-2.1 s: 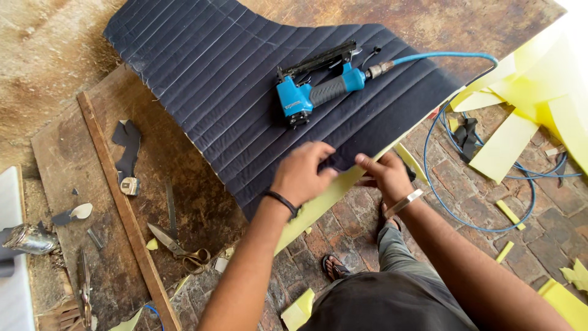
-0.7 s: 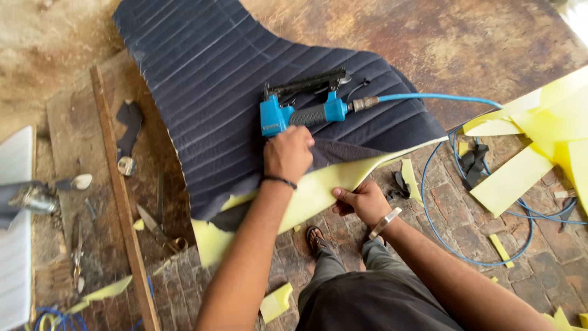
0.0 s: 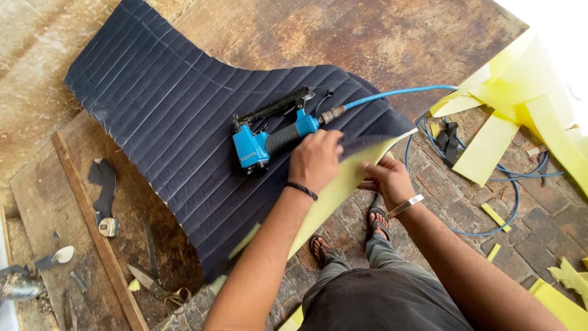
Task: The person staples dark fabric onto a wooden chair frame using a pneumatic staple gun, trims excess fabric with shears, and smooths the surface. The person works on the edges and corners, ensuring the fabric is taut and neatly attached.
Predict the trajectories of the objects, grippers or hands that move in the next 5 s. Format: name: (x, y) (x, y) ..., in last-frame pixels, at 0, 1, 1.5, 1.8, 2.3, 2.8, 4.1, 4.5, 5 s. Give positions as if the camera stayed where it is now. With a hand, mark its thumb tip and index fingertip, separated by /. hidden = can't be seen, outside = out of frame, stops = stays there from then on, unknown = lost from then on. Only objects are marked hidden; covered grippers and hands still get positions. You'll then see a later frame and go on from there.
wooden chair frame with dark quilted fabric: (216, 133) (230, 125) (231, 125) (236, 124) (226, 132) (204, 129) (201, 143) (196, 145) (193, 148)
yellow foam strip with dark fabric edge: (331, 193) (357, 160) (356, 161) (348, 190) (317, 222) (305, 220) (246, 261) (254, 257) (263, 298)
left hand: (344, 146)/(338, 135) (378, 97)/(368, 101) (388, 93)/(378, 96) (388, 94)/(377, 96) (347, 166)/(333, 149) (325, 152)/(311, 154) (277, 185)/(271, 184) (251, 208)/(256, 207) (243, 210)/(249, 205)
right hand: (369, 162)/(364, 161) (391, 136)/(386, 139) (385, 116)/(389, 124) (356, 192)/(355, 192) (351, 175)/(359, 164) (337, 150)/(347, 161) (235, 265)/(249, 257) (246, 254)/(269, 238) (237, 288)/(265, 269)

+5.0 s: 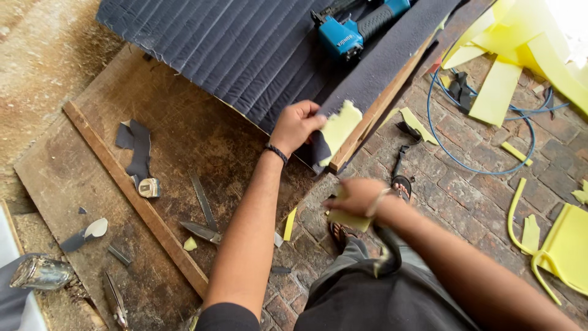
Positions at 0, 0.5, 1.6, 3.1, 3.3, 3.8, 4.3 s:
wooden chair frame with dark quilted fabric: (271, 46) (275, 46) (281, 55) (276, 51) stops
yellow foam strip with dark fabric edge: (351, 219) (333, 204) stops
left hand: (324, 118)/(326, 117) (324, 140)/(311, 123) (316, 151)/(312, 148) (316, 138)/(317, 144) (317, 139)/(317, 143) (316, 137)/(316, 143) (317, 133)/(314, 122)
right hand: (323, 210)/(344, 193) (324, 155)/(332, 138) (326, 144)/(334, 142) (335, 122)/(346, 121) (350, 112)/(352, 110) (331, 125)/(342, 121) (359, 120)/(364, 105)

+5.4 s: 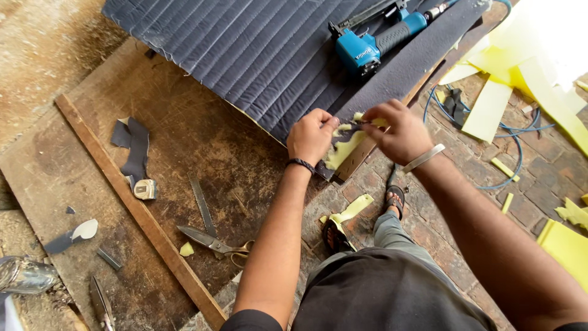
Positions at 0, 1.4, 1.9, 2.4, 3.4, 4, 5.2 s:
right hand: (367, 130)/(369, 118) (332, 146)/(336, 146) (332, 163)/(337, 158) (326, 208)/(315, 205) (358, 98)/(357, 102) (363, 107)/(369, 105) (361, 104)/(360, 111)

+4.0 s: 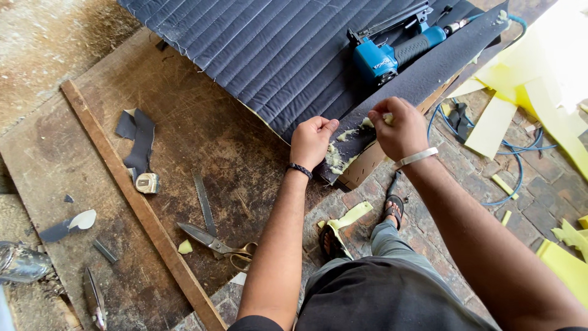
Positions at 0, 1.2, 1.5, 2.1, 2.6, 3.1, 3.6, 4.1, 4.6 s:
blue pneumatic staple gun: (397, 51) (397, 51) (397, 51) (397, 51) (397, 51) (397, 51) (397, 51) (404, 39) (412, 187)
wooden chair frame with dark quilted fabric: (299, 51) (305, 59) (301, 55) (336, 73) (340, 74) (350, 69) (345, 59) (352, 61) (370, 57)
blue air hose: (432, 120) (432, 120) (432, 120) (432, 120) (432, 120) (432, 120) (432, 120) outside (494, 180)
left hand: (339, 121)/(334, 128) (340, 121)/(334, 129) (359, 160)/(344, 147) (361, 158)/(360, 159) (359, 172)/(360, 175) (368, 160)/(374, 152) (376, 157)/(370, 122) (371, 162)/(369, 116) (373, 168)/(378, 116)
right hand: (372, 113)/(379, 112) (370, 110)/(369, 117) (415, 142)/(419, 155) (384, 168)/(376, 130) (376, 163)/(381, 161) (380, 170)/(382, 168) (397, 169)/(388, 165) (414, 83)/(401, 22) (412, 201)/(413, 195)

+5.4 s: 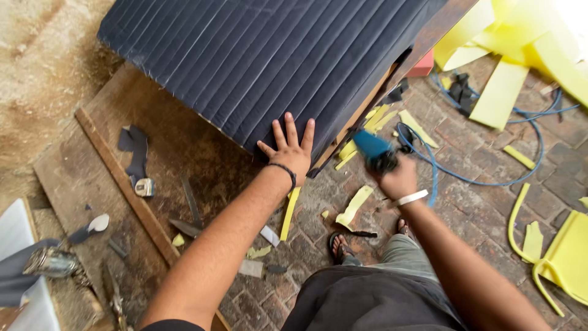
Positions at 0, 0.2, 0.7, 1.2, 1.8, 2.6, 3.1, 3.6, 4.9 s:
blue pneumatic staple gun: (376, 152) (391, 44) (351, 14) (351, 14) (351, 14) (343, 12) (414, 107) (393, 121) (430, 134)
wooden chair frame with dark quilted fabric: (266, 60) (254, 55) (264, 64) (252, 63) (251, 60) (250, 62) (261, 63) (278, 47) (266, 53)
blue air hose: (434, 175) (440, 161) outside outside outside outside (424, 168) (433, 119) (437, 216)
left hand: (300, 173)/(309, 118) (333, 159)/(308, 108) (358, 114)/(343, 74) (370, 104)/(361, 65) (380, 83)/(379, 46) (367, 90)/(383, 62) (365, 89)/(387, 60) (351, 109)/(360, 70) (374, 72)/(377, 44)
right hand: (367, 162)/(373, 154) (386, 79)/(396, 35) (406, 65)/(409, 60) (399, 60)/(389, 73) (399, 70)/(395, 78) (339, 61)/(329, 12) (402, 126)/(399, 115) (380, 141)/(374, 132) (412, 144)/(411, 151)

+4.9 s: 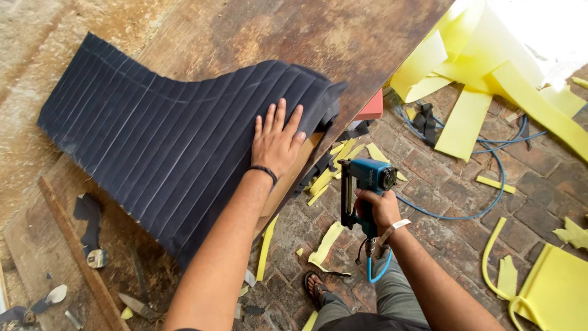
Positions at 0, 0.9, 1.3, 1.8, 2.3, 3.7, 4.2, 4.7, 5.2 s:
blue pneumatic staple gun: (366, 188) (375, 85) (373, 104) (358, 109) (374, 92) (358, 115) (362, 108) (352, 119) (371, 114)
wooden chair frame with dark quilted fabric: (184, 143) (205, 97) (233, 54) (241, 53) (228, 67) (220, 65) (223, 60) (222, 65) (190, 87)
blue air hose: (377, 276) (357, 154) (372, 136) (371, 137) (362, 136) (349, 155) (362, 153) (394, 164) (437, 173)
left hand: (301, 134)/(298, 106) (334, 83)/(338, 77) (326, 77)/(331, 76) (326, 76)/(330, 76) (337, 67)/(339, 63) (339, 70)/(327, 63) (307, 43)/(311, 39) (313, 45)/(321, 43) (321, 69)/(309, 65)
right hand: (357, 193)/(358, 198) (347, 98)/(351, 95) (360, 115)/(357, 118) (351, 119)/(342, 118) (347, 102)/(348, 103) (348, 123)/(340, 118) (355, 119)/(342, 113) (351, 127)/(333, 131) (368, 125)/(359, 128)

